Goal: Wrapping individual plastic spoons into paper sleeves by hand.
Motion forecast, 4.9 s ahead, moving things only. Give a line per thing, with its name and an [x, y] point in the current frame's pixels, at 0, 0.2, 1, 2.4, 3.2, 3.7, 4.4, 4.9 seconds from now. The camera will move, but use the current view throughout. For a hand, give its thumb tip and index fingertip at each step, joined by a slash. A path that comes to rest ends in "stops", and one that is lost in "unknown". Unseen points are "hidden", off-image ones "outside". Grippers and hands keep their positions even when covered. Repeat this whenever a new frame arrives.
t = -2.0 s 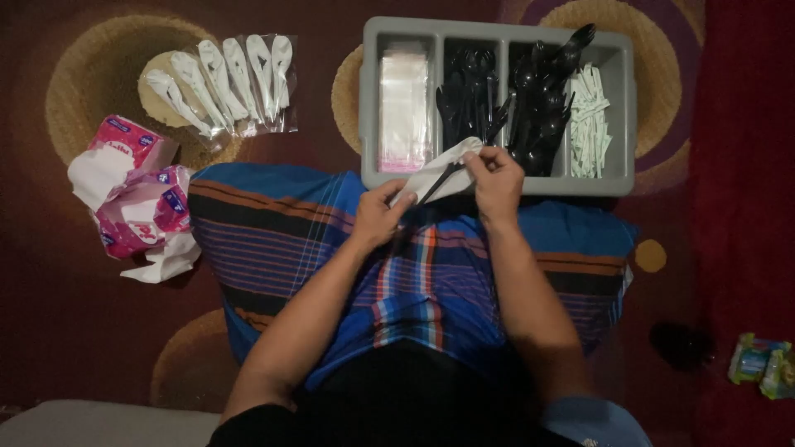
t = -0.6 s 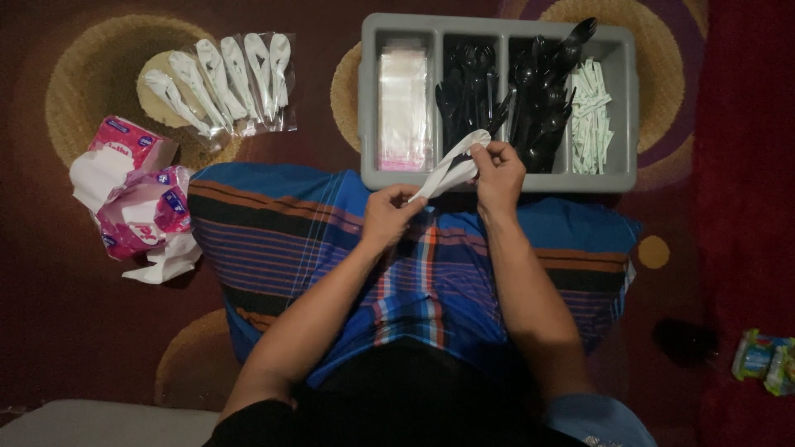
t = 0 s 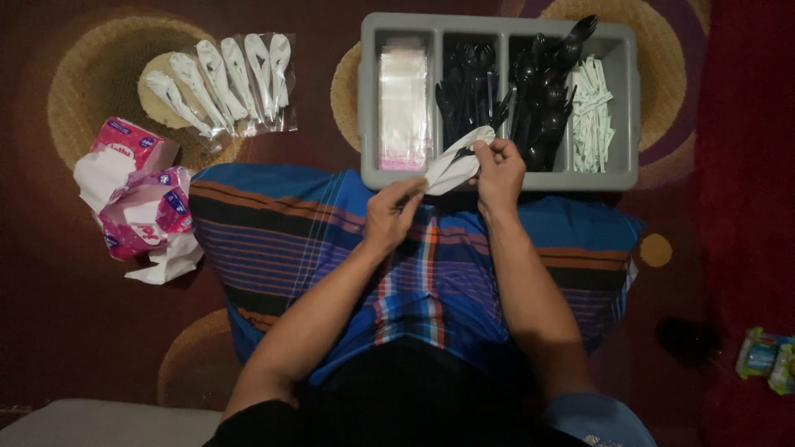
black plastic cutlery wrapped in white tissue: [455, 164] [452, 165] [452, 163] [443, 166] [447, 165] [448, 163] [437, 151] [445, 158]
left hand: [421, 193]/[425, 181] [425, 194]/[429, 186] [427, 190]/[419, 189] [432, 192]/[419, 186] [418, 188]/[422, 199] [418, 186]/[420, 184] [409, 182]/[414, 184] [416, 186]/[418, 188]
right hand: [480, 141]/[483, 145] [479, 142]/[483, 146] [478, 143]/[481, 146] [463, 146]/[466, 149] [469, 145]/[472, 147] [470, 144]/[474, 148] [467, 152]/[450, 152] [456, 171]/[467, 117]

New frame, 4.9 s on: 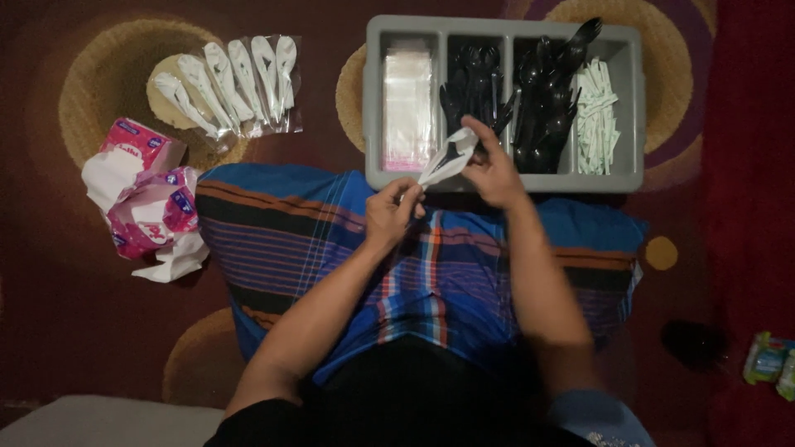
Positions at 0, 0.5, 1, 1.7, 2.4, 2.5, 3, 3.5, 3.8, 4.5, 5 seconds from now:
black plastic cutlery wrapped in white tissue: [448, 159] [450, 167] [450, 170] [446, 177] [446, 181] [447, 180] [443, 169] [429, 161] [428, 159] [418, 147] [413, 140]
paper-wrapped toothpick: hidden hidden hidden hidden hidden hidden hidden hidden hidden [643, 126] [561, 121]
left hand: [419, 187]/[421, 188] [419, 191]/[420, 191] [418, 191]/[420, 191] [425, 193]/[426, 197] [427, 201]/[429, 213] [428, 201]/[428, 213] [420, 197]/[420, 203] [409, 188]/[410, 201] [407, 185]/[410, 197] [401, 177]/[407, 189] [400, 171]/[408, 182]
right hand: [459, 172]/[471, 118] [467, 169]/[463, 152] [467, 165]/[466, 155] [462, 160]/[466, 153] [462, 158]/[482, 150] [465, 159]/[486, 141] [474, 165]/[484, 124] [581, 127]/[585, 106] [580, 129]/[577, 112] [659, 132]/[652, 138] [552, 147]/[575, 133]

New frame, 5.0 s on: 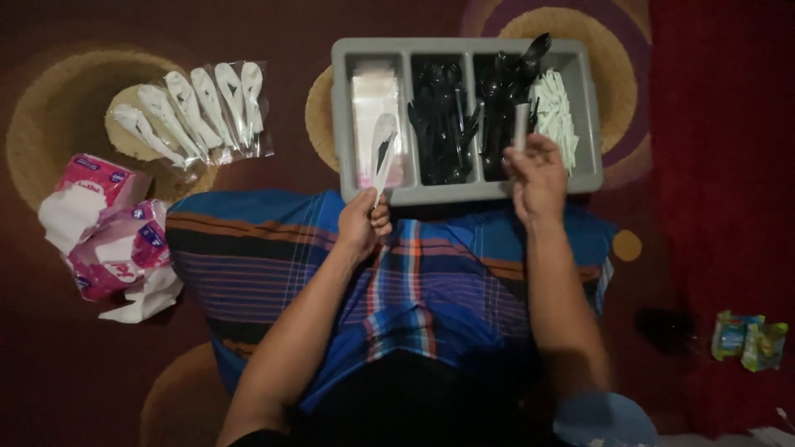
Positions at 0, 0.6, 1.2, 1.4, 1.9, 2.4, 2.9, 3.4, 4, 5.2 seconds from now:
black plastic cutlery wrapped in white tissue: [383, 155] [392, 155] [407, 161] [410, 162] [415, 161] [415, 162] [417, 164] [422, 165] [394, 146] [326, 117]
paper-wrapped toothpick: [520, 128] [412, 180] [412, 187] [410, 188] [412, 187] [413, 186] [412, 184] [414, 183] hidden hidden
left hand: [372, 187]/[382, 196] [382, 187]/[394, 198] [392, 193]/[403, 204] [394, 194]/[400, 206] [397, 194]/[400, 211] [405, 200]/[408, 219] [404, 206]/[411, 212] [406, 207]/[413, 208] [381, 193]/[391, 201] [332, 169]/[345, 172]
right hand: [515, 153]/[535, 138] [420, 200]/[428, 188] [409, 200]/[413, 196] [408, 201]/[414, 200] [404, 199]/[408, 191] [406, 199]/[404, 195] [408, 199]/[406, 195] [409, 198]/[407, 194] [400, 204]/[393, 197] [383, 146]/[380, 148]

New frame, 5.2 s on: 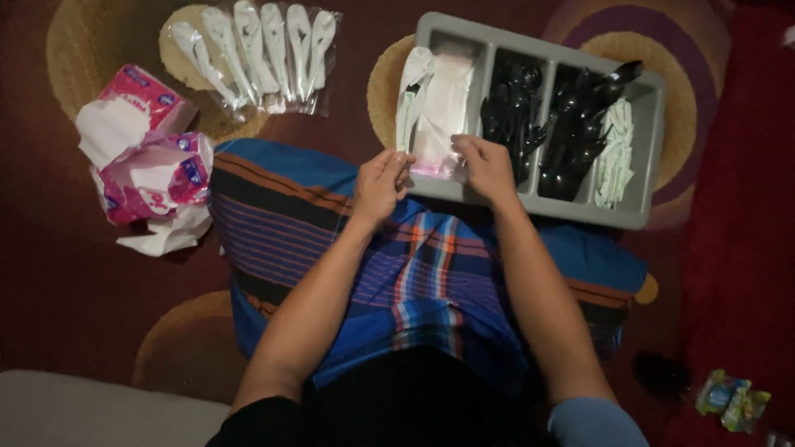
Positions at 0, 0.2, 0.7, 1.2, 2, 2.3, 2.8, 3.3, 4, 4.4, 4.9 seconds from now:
black plastic cutlery wrapped in white tissue: [411, 99] [418, 105] [411, 102] [429, 108] [462, 133] [440, 114] [424, 101] [430, 102] [485, 174] [489, 186] [490, 187]
paper-wrapped toothpick: hidden hidden [407, 133] [417, 135] [442, 158] [426, 139] [414, 127] [418, 128] hidden hidden hidden
clear plastic sleeve: [442, 118] [468, 158] [471, 185] [452, 196] [450, 187] [418, 210] [423, 212] [428, 213] [570, 153] [561, 157] [560, 158]
left hand: [402, 154]/[414, 161] [406, 160]/[417, 168] [406, 159]/[418, 164] [413, 165]/[421, 173] [428, 184]/[433, 196] [418, 164]/[423, 176] [409, 155]/[416, 167] [412, 159]/[420, 171] [447, 205]/[451, 210] [451, 210]/[450, 219] [452, 209]/[451, 218]
right hand: [458, 142]/[452, 143] [495, 150]/[479, 139] [498, 180]/[476, 169] [521, 177]/[459, 187] [434, 224]/[459, 167] [430, 231]/[432, 222] [435, 237]/[430, 227] [432, 238]/[432, 231] [542, 173]/[542, 176] [545, 172]/[545, 177] [533, 175]/[535, 181]

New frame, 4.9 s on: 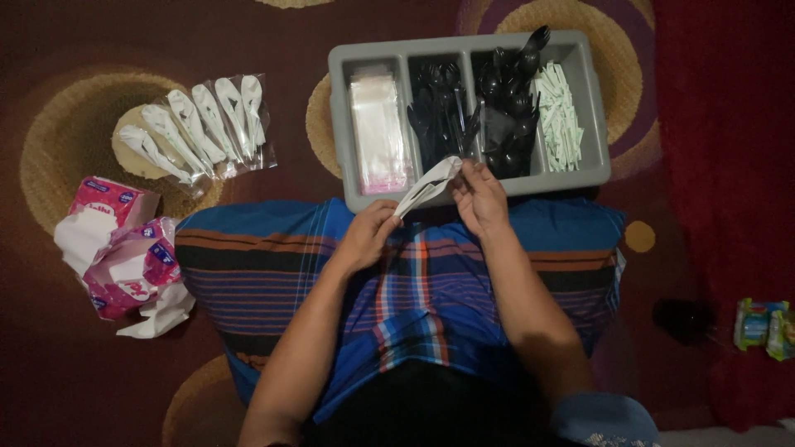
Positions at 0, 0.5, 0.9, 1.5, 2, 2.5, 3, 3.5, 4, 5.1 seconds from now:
black plastic cutlery wrapped in white tissue: [427, 186] [425, 185] [423, 184] [423, 183] [421, 177] [425, 186] [425, 178] [439, 172] [435, 173] [429, 166]
clear plastic sleeve: [487, 140] [477, 141] [468, 143] [451, 156] [437, 163] [441, 169] [435, 168] [441, 169] [438, 171] [431, 164]
left hand: [398, 218]/[402, 226] [396, 215]/[400, 225] [394, 214]/[401, 222] [396, 216]/[401, 222] [394, 212]/[402, 219] [399, 217]/[403, 224] [400, 215]/[406, 225] [405, 221]/[400, 205] [406, 219]/[394, 203] [407, 219]/[393, 202]
right hand: [468, 163]/[471, 168] [456, 168]/[456, 169] [450, 173]/[450, 168] [429, 187]/[429, 186] [419, 213]/[413, 196] [426, 183]/[430, 173] [403, 193]/[411, 189] [421, 178]/[429, 181] [418, 183]/[427, 186] [403, 197]/[408, 193]

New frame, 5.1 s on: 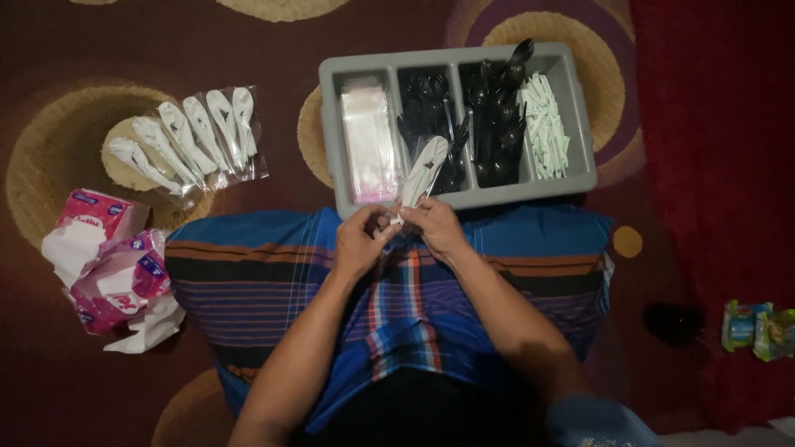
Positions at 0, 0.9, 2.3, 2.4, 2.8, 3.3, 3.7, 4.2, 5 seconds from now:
black plastic cutlery wrapped in white tissue: [421, 178] [419, 176] [356, 201] [339, 199] [154, 169] [217, 119] [231, 113] [227, 110] [238, 124]
clear plastic sleeve: [422, 175] [420, 173] [356, 201] [339, 199] [160, 172] [220, 123] [232, 117] [229, 114] [240, 128]
left hand: [400, 229]/[386, 213] [391, 221]/[388, 214] [365, 207]/[354, 201] [347, 203]/[336, 202] [172, 166]/[164, 172] [228, 122]/[215, 117] [246, 117]/[233, 113] [233, 123]/[228, 121] [267, 202]/[258, 194]
right hand: [396, 208]/[401, 204] [388, 212]/[405, 216] [381, 253]/[382, 243] [374, 259]/[375, 249] [371, 269]/[369, 265] [349, 253]/[353, 256] [352, 250]/[357, 251] [349, 246]/[354, 248] [349, 257]/[352, 254]

